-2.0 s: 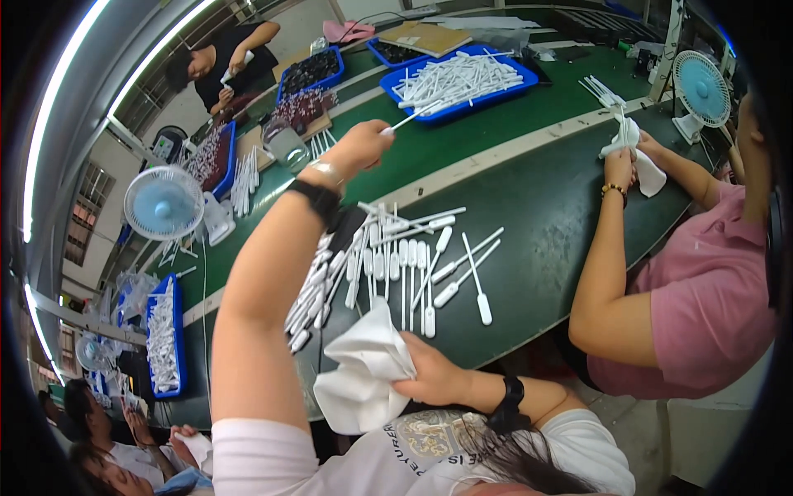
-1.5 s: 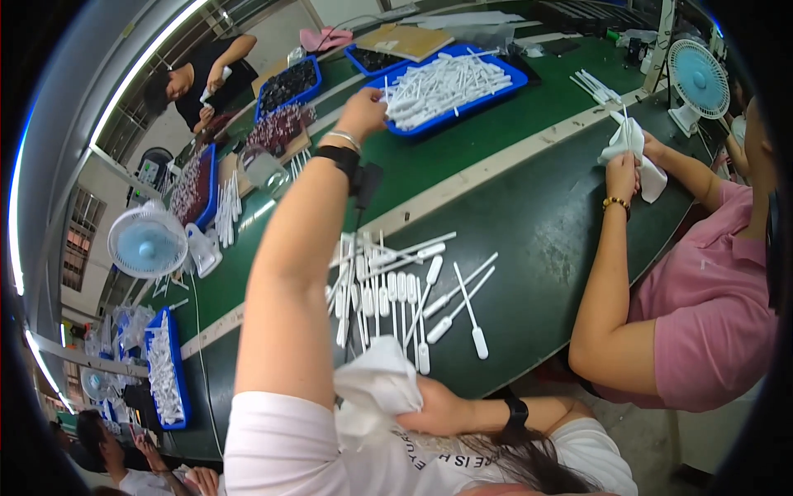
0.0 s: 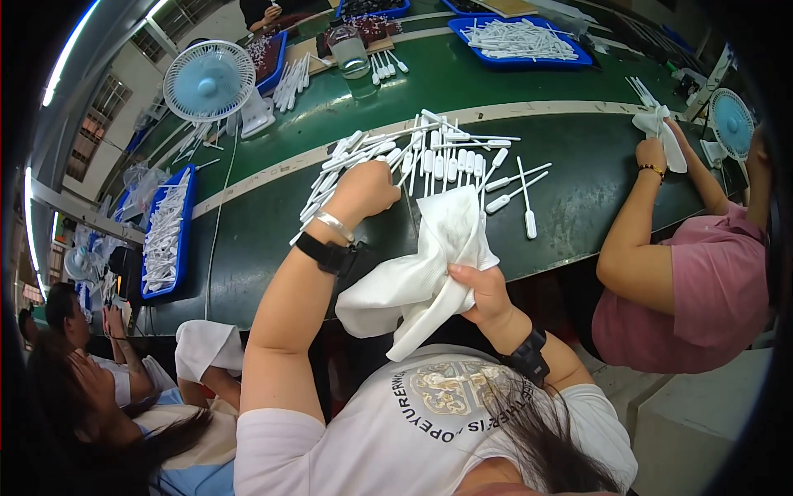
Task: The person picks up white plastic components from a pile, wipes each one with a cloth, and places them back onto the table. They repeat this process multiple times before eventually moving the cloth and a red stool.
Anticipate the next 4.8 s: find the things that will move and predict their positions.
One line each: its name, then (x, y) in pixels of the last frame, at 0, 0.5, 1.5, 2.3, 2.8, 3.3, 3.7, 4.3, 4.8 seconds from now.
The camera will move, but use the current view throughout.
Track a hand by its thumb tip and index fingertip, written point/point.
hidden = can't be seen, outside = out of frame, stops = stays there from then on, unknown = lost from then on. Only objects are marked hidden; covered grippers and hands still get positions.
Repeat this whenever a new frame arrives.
white wiping cloth: (424, 270) (420, 273) (407, 246) (409, 260) (413, 262) (422, 260) (415, 266) stops
white long-stemmed plastic component: (403, 179) (391, 194) (400, 242) (313, 112) (300, 82) (308, 73) hidden hidden hidden
left hand: (395, 194)/(386, 194) (380, 217)/(365, 213) (395, 275)/(403, 275) (312, 142)/(319, 149) (304, 99)/(303, 101) (310, 83)/(313, 86) (373, 123)/(372, 128) (401, 163)/(399, 161) (392, 163)/(380, 164)
right hand: (454, 266)/(447, 227) (452, 268)/(442, 230) (443, 258)/(441, 230) (449, 275)/(444, 237) (457, 281)/(451, 233) (458, 291)/(446, 252) (458, 291)/(448, 239) (454, 285)/(452, 230) (457, 285)/(452, 228)

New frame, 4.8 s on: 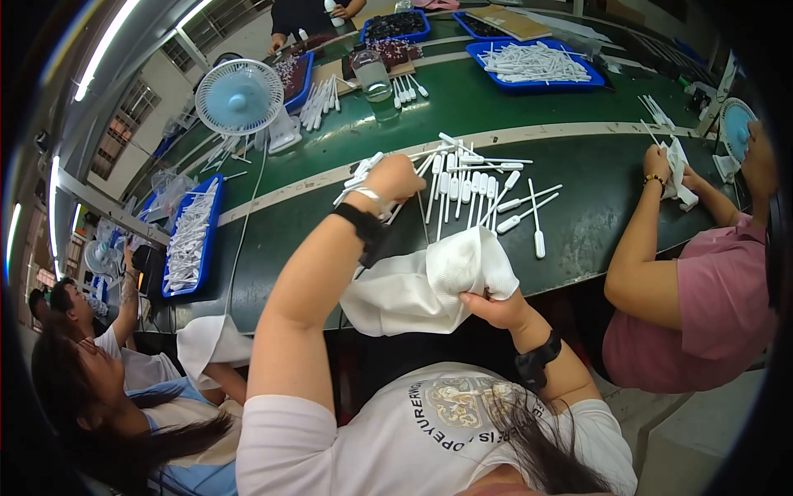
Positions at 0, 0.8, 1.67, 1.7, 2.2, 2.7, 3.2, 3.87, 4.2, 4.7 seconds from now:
white wiping cloth: (429, 283) (429, 269) (430, 273) (430, 272) (431, 269) (427, 285) (421, 282) (457, 262) (421, 271) (428, 278)
white long-stemmed plastic component: (421, 170) (464, 263) (464, 265) (463, 265) (439, 256) (467, 275) (464, 277) (433, 289) (445, 259) (414, 259)
left hand: (415, 184)/(403, 185) (446, 297)/(450, 296) (446, 302)/(446, 306) (445, 302)/(445, 306) (435, 291)/(439, 291) (447, 316)/(446, 303) (436, 312)/(435, 301) (408, 318)/(412, 318) (429, 295)/(440, 304) (419, 261)/(428, 257)
right hand: (469, 298)/(466, 245) (458, 284)/(451, 257) (454, 288)/(463, 238) (454, 288)/(462, 239) (475, 294)/(467, 257) (448, 303)/(450, 273) (450, 296)/(443, 276) (502, 258)/(501, 233) (438, 300)/(430, 278) (430, 288)/(422, 278)

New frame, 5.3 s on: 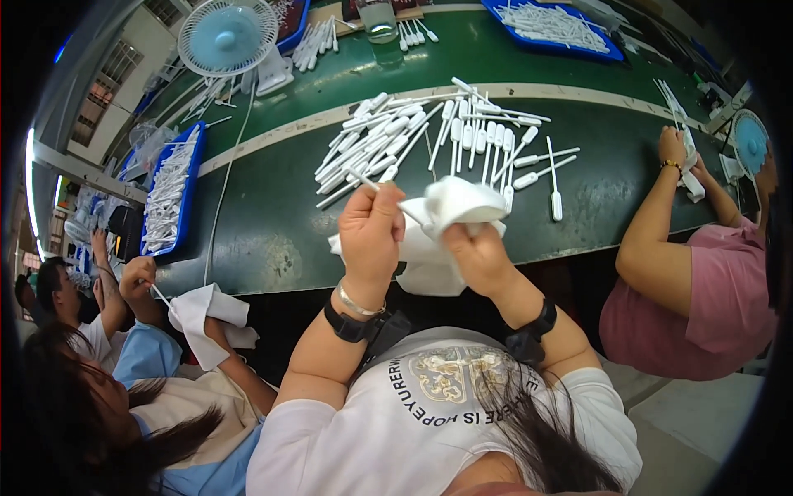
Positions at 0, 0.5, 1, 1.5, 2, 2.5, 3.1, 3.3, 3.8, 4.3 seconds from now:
white wiping cloth: (440, 233) (440, 243) (434, 242) (431, 251) (428, 252) (470, 224) (477, 218) (478, 218) (435, 237) (433, 248)
white long-stemmed plastic component: (395, 206) (383, 205) (384, 202) (401, 199) (482, 202) (451, 58) (510, 13) (504, 5) hidden hidden
left hand: (386, 189)/(398, 198) (368, 186)/(376, 196) (369, 184)/(377, 193) (413, 205)/(417, 200) (465, 218)/(462, 203) (471, 104)/(479, 97) (527, 36)/(526, 36) (511, 20)/(509, 16) (509, 71)/(502, 76) (443, 115)/(448, 113)
right hand: (446, 225)/(437, 208) (450, 239)/(444, 223) (450, 235)/(438, 223) (450, 232)/(431, 222) (481, 210)/(470, 198) (492, 218)/(488, 200) (474, 244)/(463, 233) (474, 247)/(459, 235) (466, 262)/(455, 249) (473, 246)/(462, 227)

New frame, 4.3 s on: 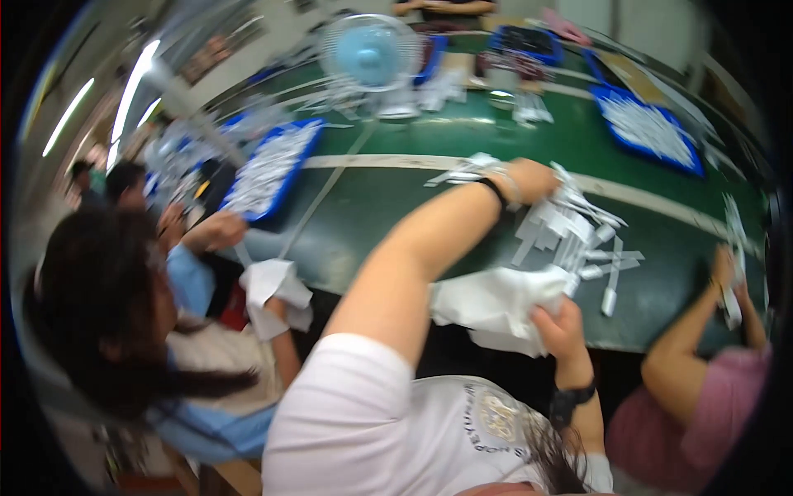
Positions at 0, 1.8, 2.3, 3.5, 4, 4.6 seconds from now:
white wiping cloth: (502, 305) (521, 309) (524, 297) (508, 281) (504, 282) (497, 280)
white long-stemmed plastic component: hidden (502, 264) (493, 252) (538, 273) (544, 287) (545, 294)
left hand: (542, 193)/(547, 192) (501, 304)/(506, 301) (491, 278)/(489, 281) (522, 309)/(525, 301) (518, 317)/(520, 309) (508, 318)/(507, 311)
right hand: (535, 314)/(531, 295) (547, 303)/(543, 284) (561, 272)/(558, 255) (557, 320)/(547, 296) (536, 317)/(541, 292) (520, 313)/(522, 293)

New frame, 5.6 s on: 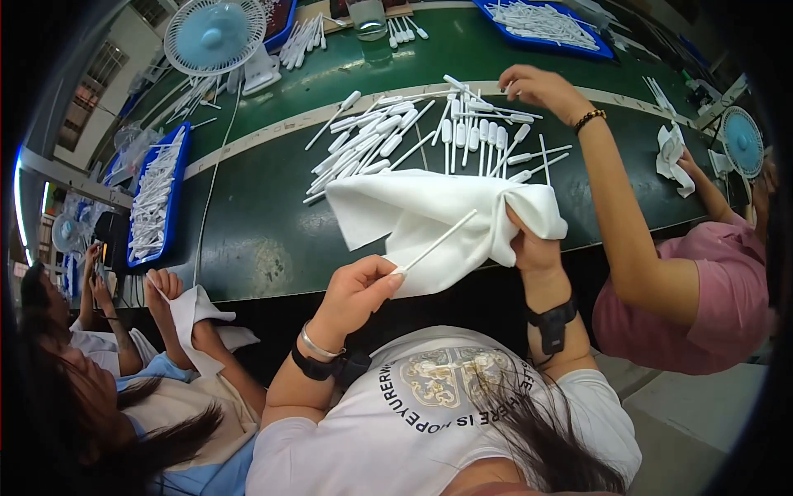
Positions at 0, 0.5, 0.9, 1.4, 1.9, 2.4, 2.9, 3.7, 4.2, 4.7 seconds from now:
white wiping cloth: (440, 223) (417, 218) (428, 233) (426, 240) (419, 232) (414, 231) (424, 240) (445, 194) (444, 211) (489, 213)
white long-stemmed plastic component: (429, 249) (434, 207) (414, 208) (381, 187) (399, 183) (397, 183) (425, 183) (357, 144) (483, 50) (504, 6)
left hand: (403, 277)/(402, 278) (423, 246)/(440, 255) (410, 209)/(415, 210) (351, 159)/(375, 167) (391, 162)/(402, 179) (399, 170)/(405, 188) (428, 187)/(428, 189) (371, 144)/(386, 145) (484, 65)/(485, 65) (494, 7)/(491, 1)
right hand: (509, 214)/(506, 193) (435, 250)/(424, 232) (439, 240)/(431, 215) (456, 218)/(449, 196) (429, 225)/(417, 200) (429, 223)/(417, 202) (451, 202)/(436, 187) (465, 183)/(460, 161) (475, 236)/(466, 216) (490, 242)/(480, 221)

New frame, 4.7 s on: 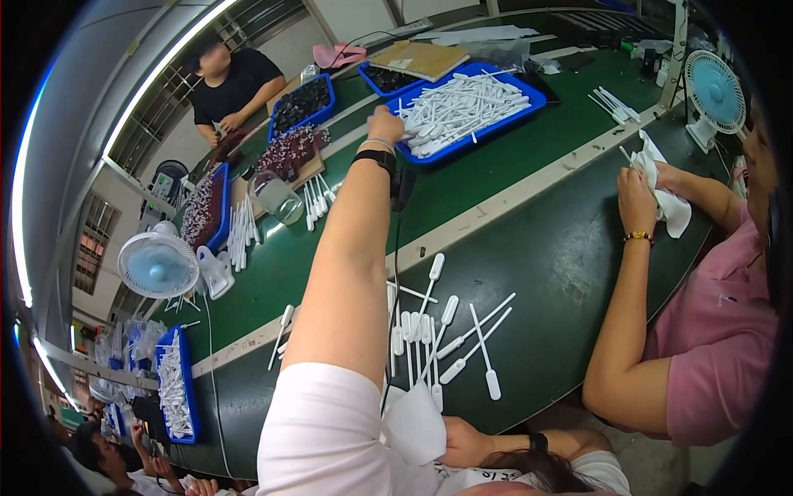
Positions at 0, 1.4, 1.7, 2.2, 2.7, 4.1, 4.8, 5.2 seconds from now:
white wiping cloth: (413, 425) (368, 450) (379, 444) (393, 438) (393, 428) (367, 438) (371, 430) (376, 428)
white long-stemmed plastic component: hidden (379, 359) (304, 333) (351, 425) (352, 424) (415, 426) (397, 450) (395, 448)
left hand: (390, 121)/(387, 112) (356, 344)/(366, 343) (301, 375)/(305, 364) (363, 448)/(372, 446) (362, 446)/(367, 448) (401, 456)/(399, 448) (381, 466)/(379, 466) (379, 468)/(373, 467)
right hand: (417, 451)/(402, 439) (413, 467)/(395, 456) (417, 440)/(402, 425) (445, 426)/(430, 402) (448, 429)/(439, 404) (413, 442)/(405, 426) (409, 437)/(399, 422) (420, 420)/(413, 405)

